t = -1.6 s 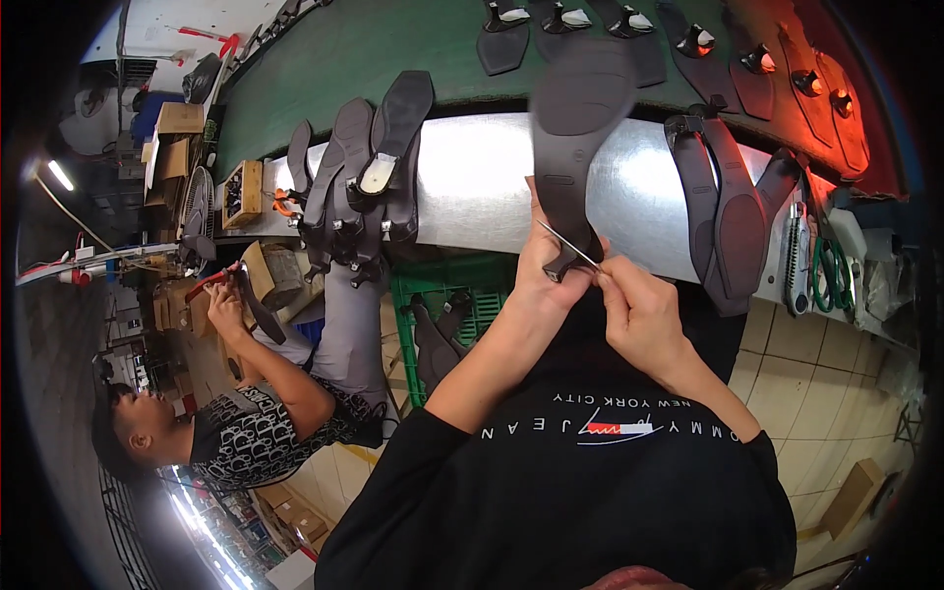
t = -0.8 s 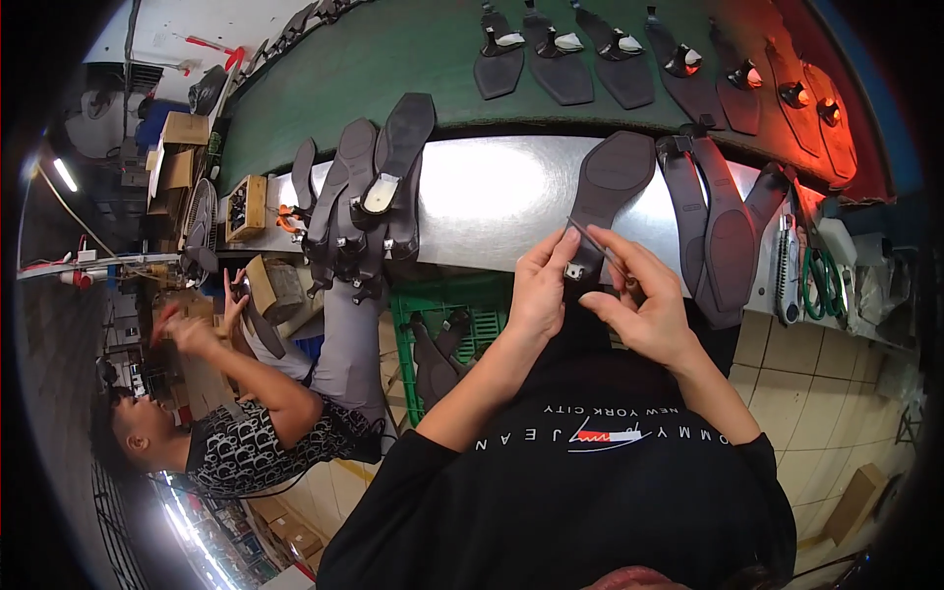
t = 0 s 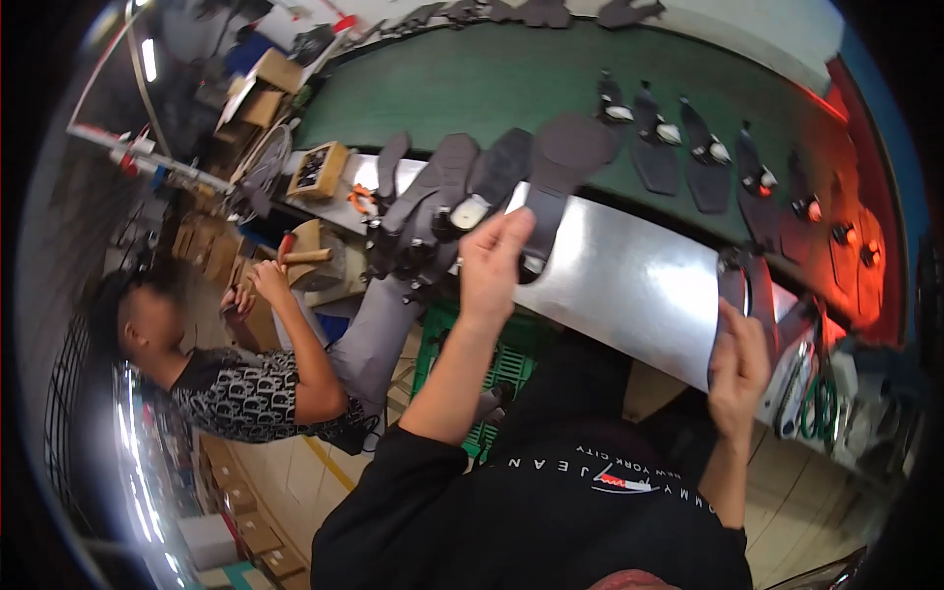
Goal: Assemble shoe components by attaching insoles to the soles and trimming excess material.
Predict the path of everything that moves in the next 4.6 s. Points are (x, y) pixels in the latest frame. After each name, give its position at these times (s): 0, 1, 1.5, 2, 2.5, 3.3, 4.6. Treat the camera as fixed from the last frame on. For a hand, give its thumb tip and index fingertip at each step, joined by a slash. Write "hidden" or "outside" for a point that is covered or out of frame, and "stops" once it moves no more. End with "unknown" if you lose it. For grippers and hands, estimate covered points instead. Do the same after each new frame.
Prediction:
black sole with attached heel: (553, 189) (449, 170) (449, 170) hidden hidden hidden hidden
thin metal tool with wooden handle: (746, 313) (790, 323) (790, 351) stops
black rubber sole: (611, 106) (619, 103) (680, 205) (747, 376) (684, 371) (677, 365) (695, 373)
glossy black heel with pale face: (615, 112) (618, 116) (663, 191) (649, 330) (637, 348) (643, 343) (659, 351)
left hand: (524, 215)/(531, 207) (612, 120)/(597, 112) (640, 196)/(641, 179) (629, 326)/(645, 284) (622, 346)/(635, 316) (626, 349)/(642, 316) (621, 353)/(655, 323)
right hand: (725, 341)/(724, 306) (799, 335)/(807, 314) (763, 336)/(758, 325) (747, 375)/(757, 346) (676, 400)/(691, 354) (676, 396)/(685, 358) (677, 382)/(686, 343)

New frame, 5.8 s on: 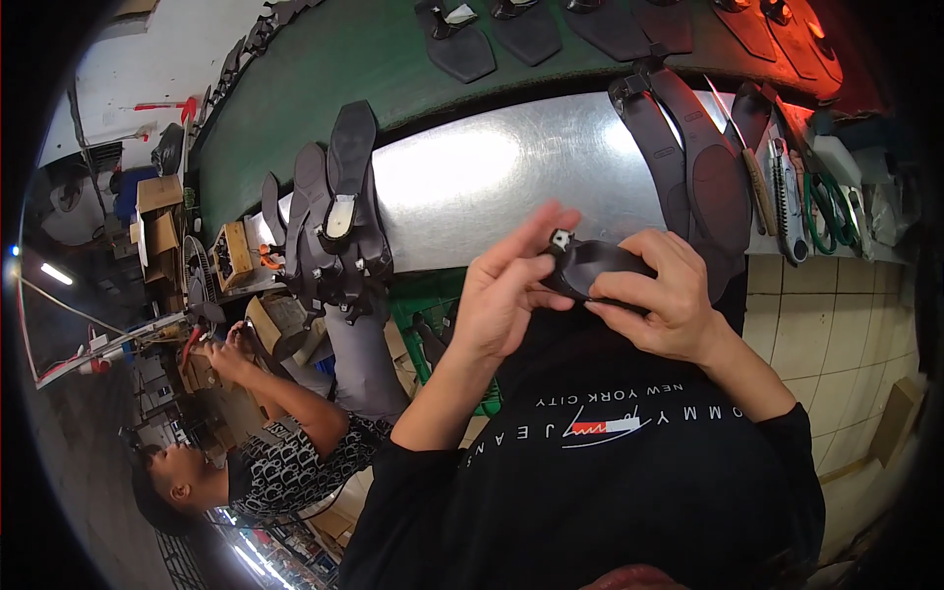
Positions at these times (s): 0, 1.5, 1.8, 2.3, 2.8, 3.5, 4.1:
thin metal tool with wooden handle: (749, 165) (749, 165) (740, 130) (579, 265) (574, 289) (555, 266) (558, 261)
black rubber sole: (619, 265) (586, 177) (556, 170) (584, 145) (626, 169) (652, 199) (448, 133)
glossy black heel with pale face: (568, 258) (476, 268) (512, 258) (543, 269) (531, 262) (511, 271) (523, 262)
left hand: (548, 263)/(555, 209) (473, 234)/(476, 232) (494, 237)/(504, 220) (524, 214)/(542, 217) (470, 213)/(530, 230) (405, 246)/(514, 240) (458, 204)/(515, 211)
right hand: (604, 305)/(607, 286) (705, 170)/(702, 145) (749, 145)/(748, 125) (596, 277)/(579, 229) (587, 292)/(573, 244) (582, 276)/(571, 273) (579, 267)/(585, 269)

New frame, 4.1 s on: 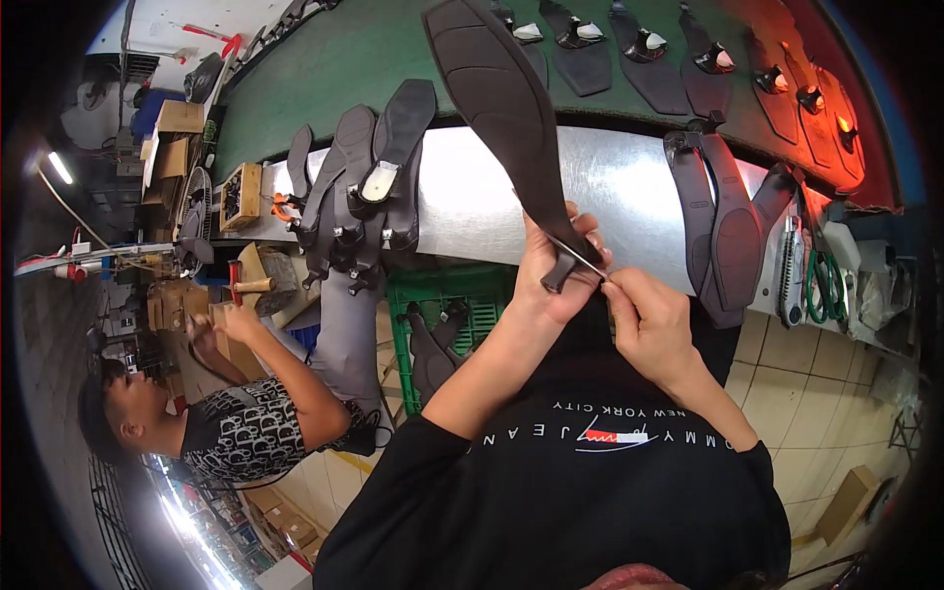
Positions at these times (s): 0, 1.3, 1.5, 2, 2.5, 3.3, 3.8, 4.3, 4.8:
thin metal tool with wooden handle: (599, 273) (584, 262) (711, 190) (769, 194) (771, 195) (782, 227) stops
black rubber sole: (516, 133) (587, 181) (434, 145) (354, 163) stops
glossy black heel with pale face: (562, 268) (579, 259) (436, 233) hidden hidden hidden hidden hidden hidden
black rubber sole: (528, 52) (528, 52) (528, 52) (528, 52) (508, 48) (715, 269) (646, 288) (640, 296) (640, 294)
glossy black heel with pale face: (524, 31) (524, 31) (524, 31) (524, 31) (517, 44) (606, 258) (594, 278) stops
left hand: (515, 199)/(568, 220) (555, 205)/(570, 238) (417, 183)/(430, 185) (467, 49)/(429, 35) (519, 50)/(501, 45) (588, 272)/(590, 242) (581, 278)/(586, 240) (583, 287)/(592, 250) (582, 284)/(591, 248)
right hand: (614, 284)/(618, 287) (589, 277)/(579, 233) (693, 233)/(674, 200) (775, 219)/(777, 191) (778, 228)/(787, 196) (701, 264)/(719, 233) (646, 320)/(655, 258) (642, 323)/(643, 280) (643, 319)/(642, 275)

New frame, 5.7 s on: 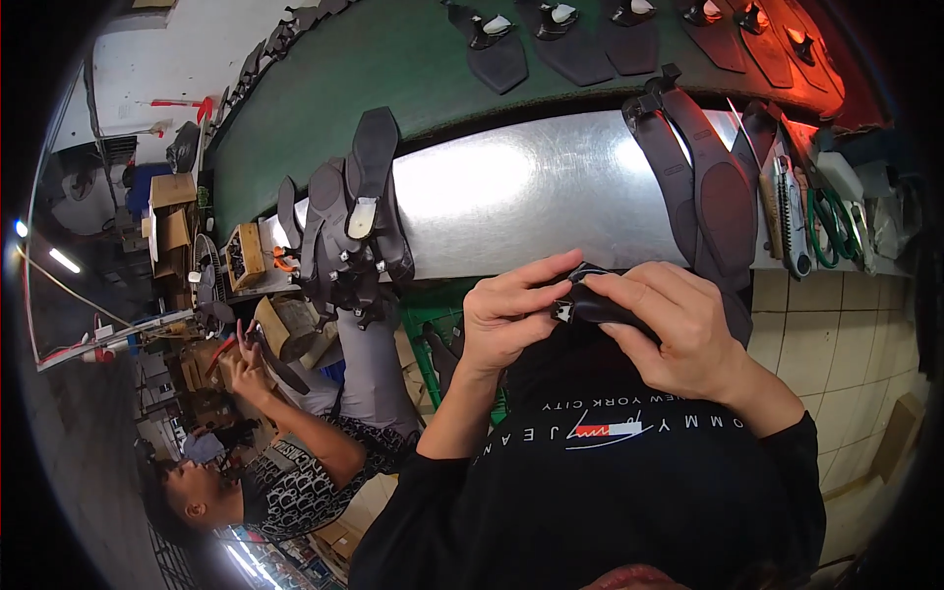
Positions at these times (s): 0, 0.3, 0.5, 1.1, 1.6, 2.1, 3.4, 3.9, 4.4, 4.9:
black rubber sole: (619, 302) (620, 301) (619, 297) (618, 282) (621, 289) (623, 279) (603, 295) (599, 299) (594, 296) (555, 176)
glossy black heel with pale face: (575, 299) (578, 300) (578, 301) (578, 273) (579, 270) (579, 259) (578, 321) (556, 319) (556, 300) (508, 271)
left hand: (552, 321)/(564, 285) (553, 319)/(572, 287) (557, 310)/(578, 276) (563, 296)/(575, 247) (568, 283)/(578, 241) (566, 277)/(579, 235) (564, 298)/(586, 279) (578, 292)/(573, 289) (583, 294)/(569, 289) (491, 245)/(502, 239)
right hand: (618, 322)/(605, 281) (614, 321)/(599, 281) (612, 314)/(596, 276) (612, 307)/(604, 293) (606, 322)/(604, 296) (611, 312)/(610, 292) (605, 303)/(617, 298) (598, 308)/(602, 285) (604, 295)/(611, 286) (762, 167)/(766, 149)

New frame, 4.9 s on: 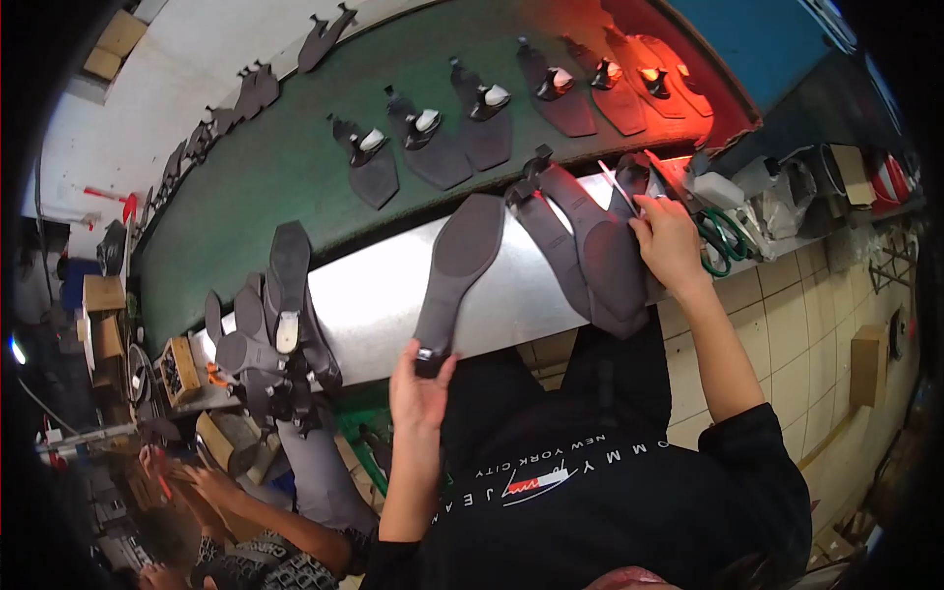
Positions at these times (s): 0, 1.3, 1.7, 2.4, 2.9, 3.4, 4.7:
thin metal tool with wooden handle: (634, 208) (499, 377) (515, 349) (483, 353) (521, 301) (527, 326) (500, 330)
black rubber sole: (456, 268) (519, 282) (501, 284) (449, 256) (478, 283) (498, 308) (364, 294)
glossy black heel with pale face: (428, 361) (468, 367) (455, 368) (460, 361) (478, 366) (484, 402) (400, 403)
left hand: (409, 341)/(418, 333) (409, 331)/(464, 335) (388, 335)/(451, 346) (399, 311)/(449, 318) (436, 329)/(470, 325) (478, 337)/(494, 335) (369, 341)/(378, 362)
right hand: (641, 212)/(643, 195) (507, 381)/(496, 328) (523, 354)/(516, 367) (502, 364)/(500, 360) (508, 328)/(504, 324) (514, 356)/(514, 359) (503, 350)/(488, 329)

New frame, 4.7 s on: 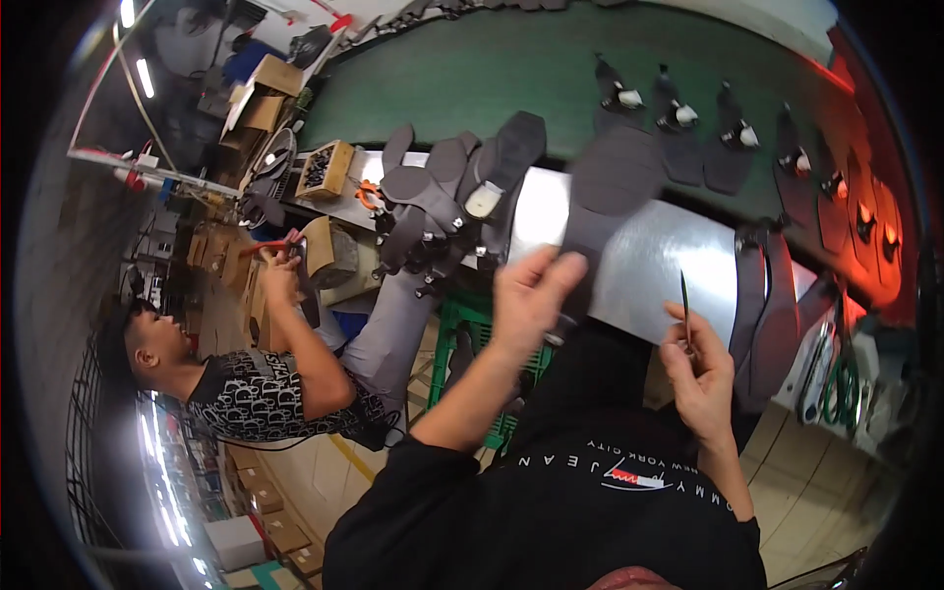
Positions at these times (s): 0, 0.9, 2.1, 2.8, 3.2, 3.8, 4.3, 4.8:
thin metal tool with wooden handle: (687, 327) (792, 297) (807, 332) stops
black rubber sole: (617, 112) (591, 118) (746, 387) (703, 365) (687, 370) (687, 369) (688, 382) (705, 380)
glossy black heel with pale face: (622, 99) (592, 91) (695, 319) (662, 341) (659, 343) (661, 345) (664, 353) (674, 353)
left hand: (573, 256)/(565, 279) (591, 89)/(584, 83) (680, 306)/(687, 278) (647, 345)/(660, 313) (647, 350)/(661, 318) (649, 352)/(663, 322) (641, 361)/(669, 334) (647, 355)/(681, 332)
right hand: (674, 346)/(674, 319) (782, 312)/(789, 302) (760, 316)/(757, 314) (700, 397)/(726, 344) (693, 401)/(709, 358) (697, 397)/(709, 355) (697, 396)/(707, 358) (694, 386)/(707, 347)

